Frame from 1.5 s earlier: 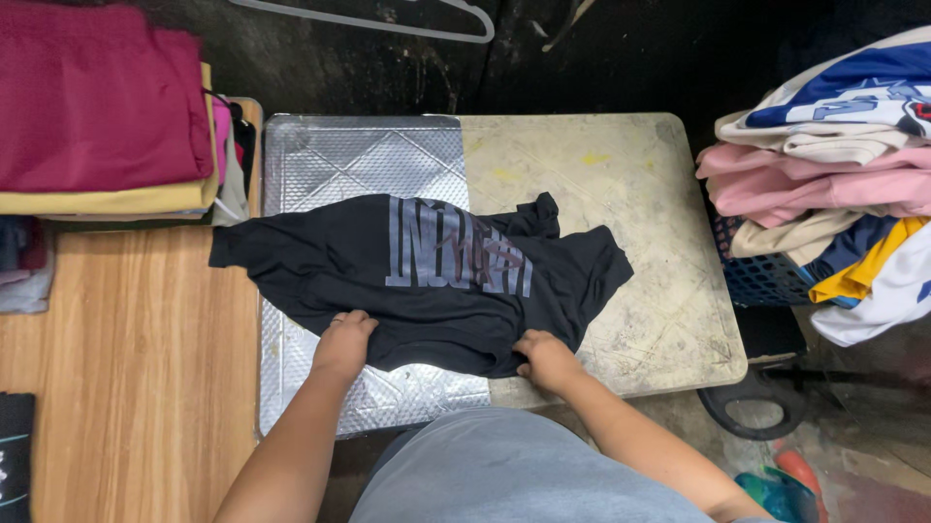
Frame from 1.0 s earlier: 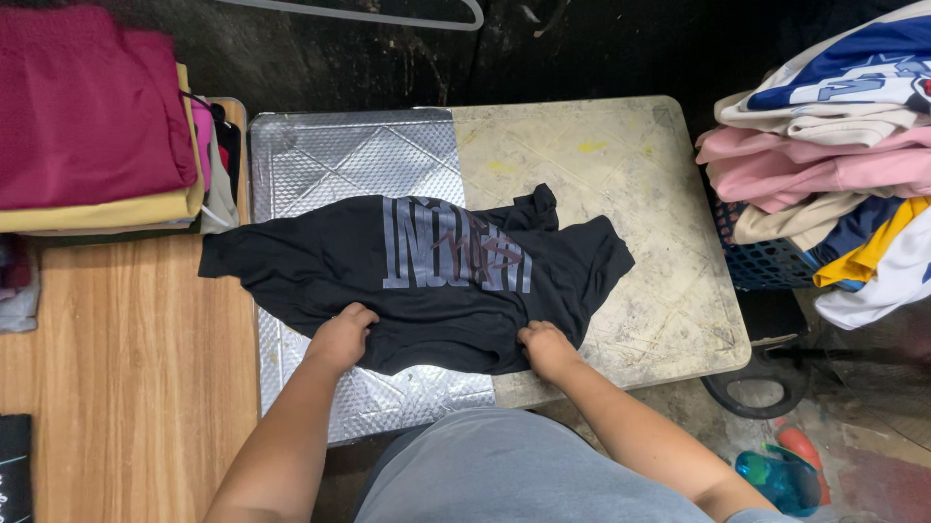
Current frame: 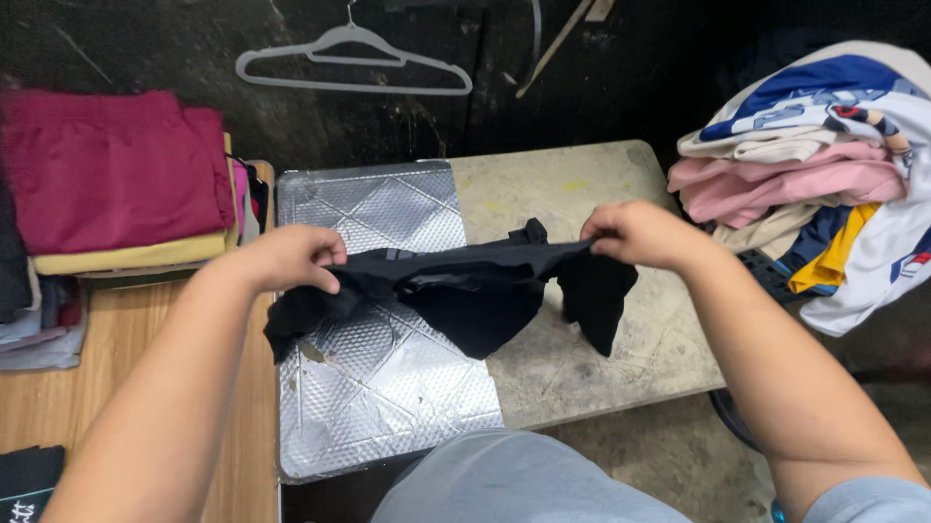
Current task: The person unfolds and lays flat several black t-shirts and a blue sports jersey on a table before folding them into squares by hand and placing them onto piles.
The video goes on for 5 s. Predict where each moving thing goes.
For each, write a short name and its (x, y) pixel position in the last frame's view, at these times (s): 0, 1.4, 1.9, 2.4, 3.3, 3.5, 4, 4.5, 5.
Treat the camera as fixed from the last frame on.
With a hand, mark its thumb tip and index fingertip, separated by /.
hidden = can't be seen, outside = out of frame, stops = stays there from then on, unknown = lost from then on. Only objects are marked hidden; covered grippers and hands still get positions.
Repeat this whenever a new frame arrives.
black t-shirt with gray lettering: (458, 288) (281, 283) (431, 290) (461, 268) (462, 259) (464, 266) (470, 235) (476, 274) (476, 237)
left hand: (332, 292)/(334, 267) outside (612, 355)/(593, 333) (365, 367)/(368, 343) (345, 355)/(347, 347) (342, 349)/(346, 347) (356, 307)/(355, 305) (344, 415)/(344, 401) (298, 209)/(309, 200)

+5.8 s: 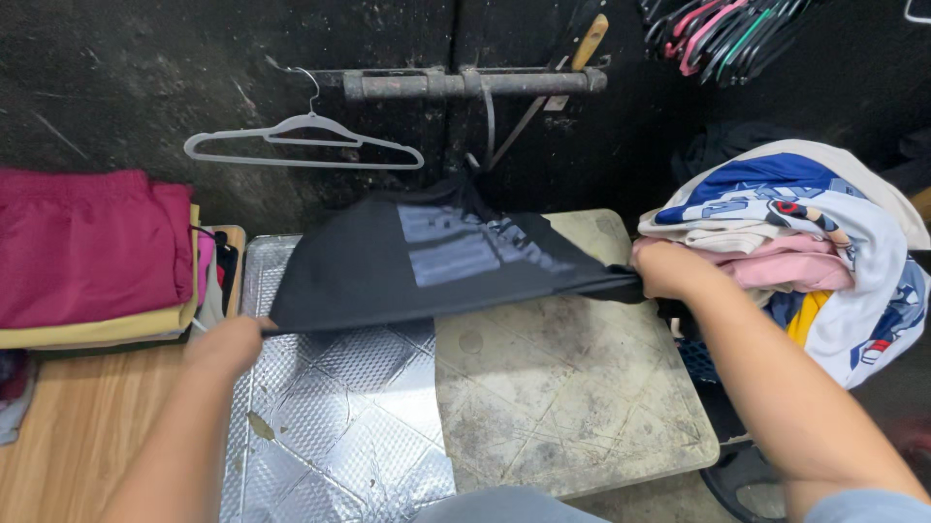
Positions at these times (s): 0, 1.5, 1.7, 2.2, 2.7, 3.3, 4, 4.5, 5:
black t-shirt with gray lettering: (444, 261) (446, 333) (436, 344) (428, 322) (427, 313) (432, 314) (451, 362) (447, 379) (451, 377)
left hand: (252, 332)/(275, 324) (274, 476)/(291, 463) (274, 506)/(282, 492) (239, 450)/(241, 442) (278, 406)/(237, 393) (273, 423)/(258, 401) (260, 482)/(275, 440) (478, 355)/(463, 338) (517, 331)/(507, 324)
right hand: (653, 289)/(641, 274) (630, 441)/(613, 430) (619, 455)/(603, 453) (618, 318)/(594, 309) (577, 311)/(596, 291) (607, 320)/(609, 309) (653, 425)/(641, 401) (583, 327)/(596, 316) (567, 303)/(569, 292)

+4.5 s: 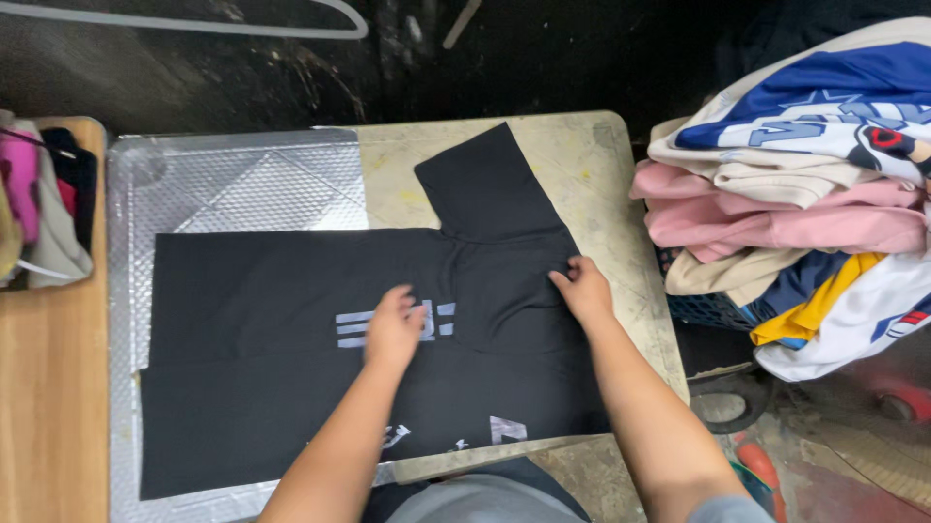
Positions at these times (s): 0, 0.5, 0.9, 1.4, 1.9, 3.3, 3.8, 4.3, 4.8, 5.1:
black t-shirt with gray lettering: (381, 334) (388, 330) (394, 333) (383, 345) (357, 330) (374, 384) (371, 384) (384, 395) stops
left hand: (419, 312)/(403, 288) (474, 279)/(463, 267) (479, 360)/(477, 351) (466, 435)/(464, 422) (173, 362)/(145, 351) (137, 392)/(153, 394) (447, 387)/(450, 371) (476, 394)/(479, 350) (512, 385)/(500, 330) (509, 389)/(495, 333)
right hand: (556, 278)/(575, 264) (541, 246)/(546, 232) (613, 363)/(593, 352) (543, 427)/(550, 421) (523, 412)/(528, 401) (599, 365)/(591, 333) (573, 395)/(589, 347) (577, 381)/(575, 324) (584, 303)/(594, 302) (582, 309)/(598, 291)

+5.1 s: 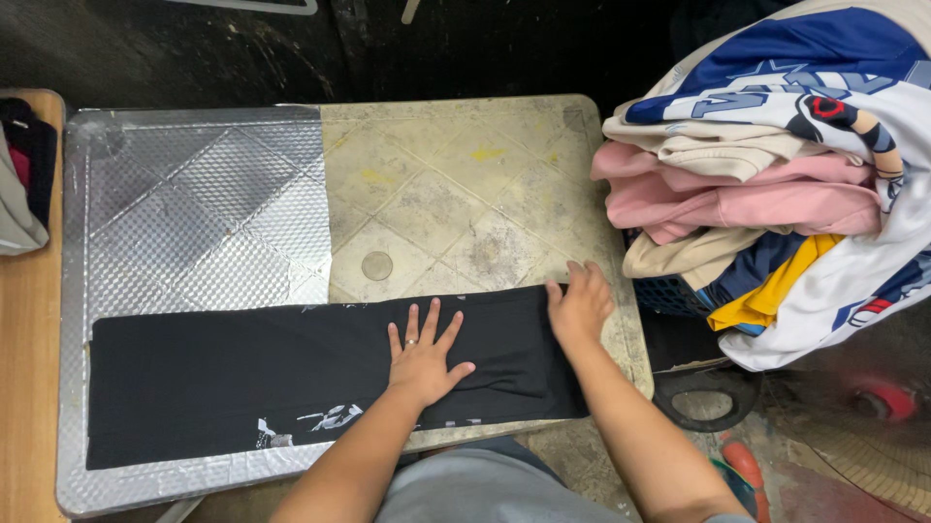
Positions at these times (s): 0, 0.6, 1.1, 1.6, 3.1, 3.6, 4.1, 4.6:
black t-shirt with gray lettering: (342, 378) (312, 376) (273, 396) (347, 405) (511, 356) (519, 351) (325, 265) (307, 352)
left hand: (469, 371)/(456, 315) (152, 380)/(103, 370) (138, 391)/(117, 365) (355, 415)/(341, 357) (457, 348)/(429, 330) (461, 330)/(456, 319) (361, 293)/(373, 250) (356, 387)/(322, 351)
right hand: (545, 293)/(562, 274) (470, 352)/(486, 311) (339, 398)/(353, 350) (367, 374)/(384, 333) (578, 346)/(587, 322) (575, 347)/(595, 317) (523, 322)/(536, 286) (419, 353)/(424, 314)

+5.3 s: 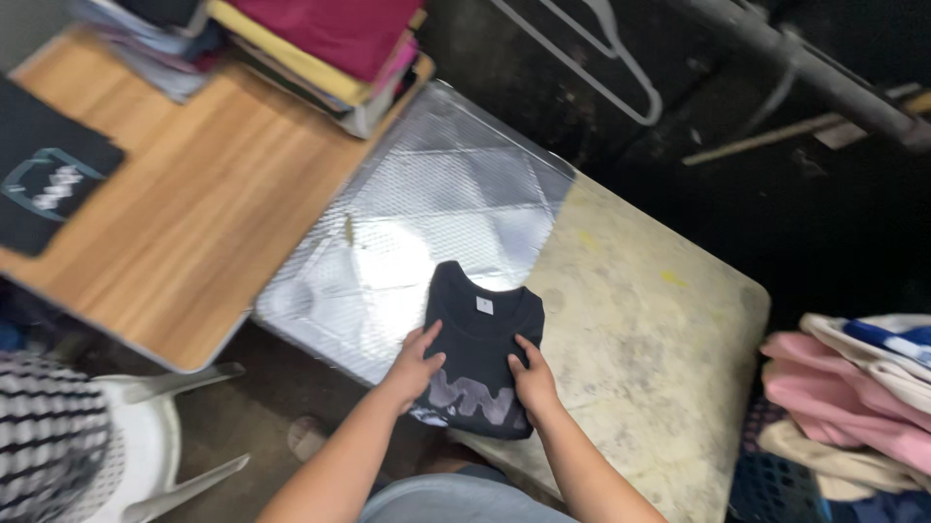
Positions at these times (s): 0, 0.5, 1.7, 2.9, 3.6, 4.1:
black t-shirt with gray lettering: (477, 356) (163, 356) outside outside hidden hidden
blue and white cartoon sports jersey: (880, 341) (880, 341) (880, 341) (880, 341) outside outside
left hand: (443, 359)/(438, 320) (225, 401)/(210, 334) (62, 241)/outside (296, 357)/(281, 291) (678, 491)/(688, 414) (725, 472)/(718, 439)
right hand: (509, 355)/(514, 334) (316, 295)/(307, 278) (55, 142)/(55, 108) (453, 344)/(501, 319) outside outside

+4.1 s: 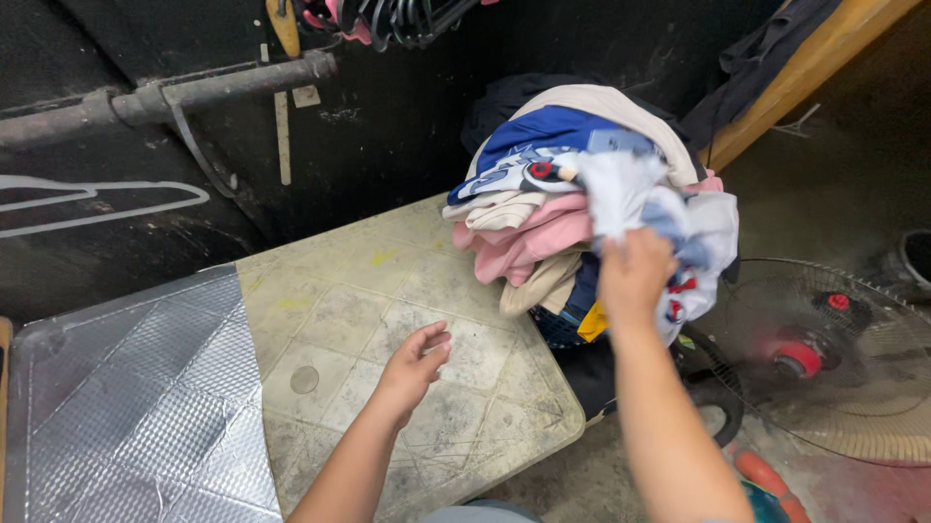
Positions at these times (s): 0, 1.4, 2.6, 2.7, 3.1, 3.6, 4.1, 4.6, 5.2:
blue and white cartoon sports jersey: (618, 189) (258, 425) (323, 453) (309, 453) (134, 433) (183, 447) (211, 439) (126, 494) outside
left hand: (446, 346)/(442, 323) (224, 508)/(229, 503) (285, 429)/(273, 422) (259, 416)/(239, 415) (1, 443)/outside (263, 450)/(255, 407) (255, 431)/(236, 428) (155, 488)/(138, 482) outside
right hand: (604, 244)/(617, 236) (447, 383)/(432, 378) (432, 395)/(437, 383) (431, 371)/(433, 362) (454, 247)/(458, 238) (368, 305)/(364, 296) (443, 310)/(442, 303) (379, 321)/(376, 315) outside

